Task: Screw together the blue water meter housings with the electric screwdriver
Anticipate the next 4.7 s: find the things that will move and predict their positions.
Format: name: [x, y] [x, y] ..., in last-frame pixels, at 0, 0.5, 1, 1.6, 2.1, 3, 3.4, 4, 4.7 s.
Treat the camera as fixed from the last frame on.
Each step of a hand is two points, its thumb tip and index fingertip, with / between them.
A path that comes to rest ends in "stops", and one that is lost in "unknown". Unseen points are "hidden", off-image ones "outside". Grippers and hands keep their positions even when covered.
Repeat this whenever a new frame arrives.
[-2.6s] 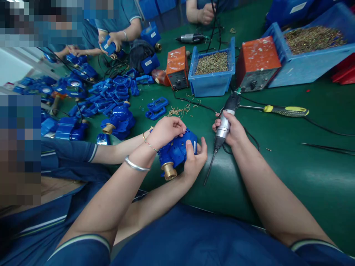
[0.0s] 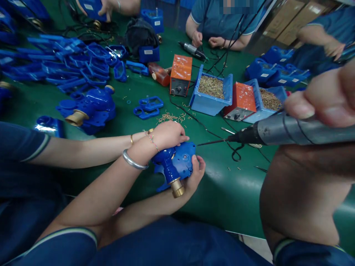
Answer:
silver and black electric screwdriver: [233, 121] [219, 82] [209, 90] [214, 90] [210, 92] [211, 91] [213, 92] [211, 90] [211, 88]

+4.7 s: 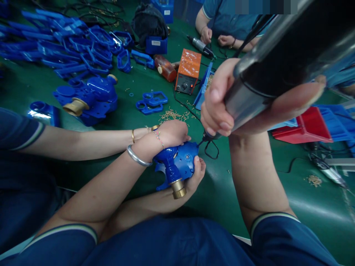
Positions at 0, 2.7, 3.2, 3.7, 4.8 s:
silver and black electric screwdriver: hidden hidden hidden [228, 146] [219, 151]
blue water meter with brass fittings: [176, 163] [174, 162] [172, 159] [171, 159] [164, 158]
left hand: [189, 138]/[184, 140] [188, 137]/[181, 141] [188, 138]/[178, 144] [178, 137]/[167, 144] [150, 151]/[143, 156]

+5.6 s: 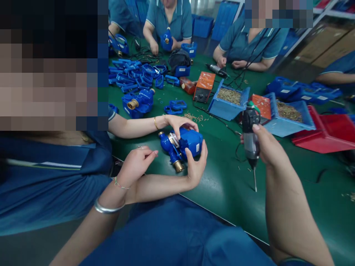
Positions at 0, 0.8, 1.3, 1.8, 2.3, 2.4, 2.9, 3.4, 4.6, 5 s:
silver and black electric screwdriver: [251, 140] [326, 98] [263, 70] [226, 76] [223, 86] [223, 87] [218, 86] [214, 82] [299, 72] [239, 149]
blue water meter with brass fittings: [182, 146] [182, 146] [182, 146] [185, 146] [187, 147] [187, 148] [186, 148] [186, 149] [182, 148] [189, 136]
left hand: [158, 152]/[158, 160] [166, 156]/[168, 157] [170, 157]/[169, 152] [176, 153]/[173, 149] [176, 155]/[172, 148] [177, 155]/[172, 147] [177, 153]/[173, 146] [177, 153]/[172, 145] [172, 152]/[170, 144] [165, 155]/[162, 147]
right hand: [254, 128]/[243, 128] outside/[309, 70] [294, 6]/[244, 57] [221, 37]/[205, 78] [221, 64]/[210, 86] [220, 63]/[209, 86] [209, 68]/[203, 84] [211, 45]/[201, 80] outside/[278, 36] [225, 147]/[234, 142]

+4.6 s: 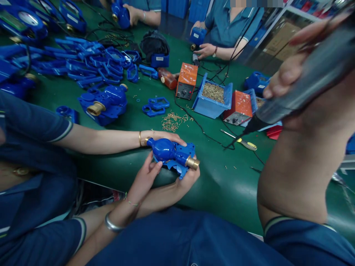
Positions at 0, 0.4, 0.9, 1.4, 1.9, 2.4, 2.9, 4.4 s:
silver and black electric screwdriver: [311, 80] [226, 145] [224, 149] stops
blue water meter with brass fittings: [172, 155] [178, 140] [178, 140] [178, 140] [178, 140] [178, 140] [178, 140] [178, 150]
left hand: [161, 162]/[157, 150] [154, 167]/[148, 155] [146, 169]/[140, 156] [165, 173]/[165, 168] [178, 175]/[178, 170] [197, 190]/[207, 185] [163, 144]/[166, 136] [185, 153]/[172, 129]

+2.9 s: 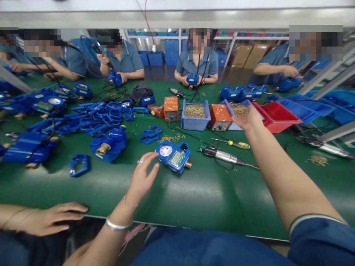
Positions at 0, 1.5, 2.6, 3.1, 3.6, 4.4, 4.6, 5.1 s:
blue water meter with brass fittings: [174, 157] [176, 167] [175, 166] [173, 167] [171, 165] [171, 175] stops
blue meter cover with clear window: [179, 157] [179, 157] [175, 156] [138, 141] [132, 161] [138, 164] stops
left hand: [159, 163]/[160, 155] [183, 168]/[165, 147] [184, 161]/[165, 142] [154, 144]/[135, 134] [153, 157]/[152, 150] [161, 183]/[158, 172] stops
right hand: [228, 106]/[229, 106] [184, 172]/[190, 159] [177, 171]/[182, 154] [178, 171]/[183, 155] [177, 171]/[182, 155] [181, 175]/[183, 157] stops

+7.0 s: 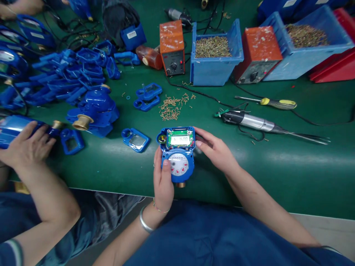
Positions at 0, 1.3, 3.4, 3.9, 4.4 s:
blue water meter with brass fittings: [177, 154] [178, 154] hidden hidden [180, 168]

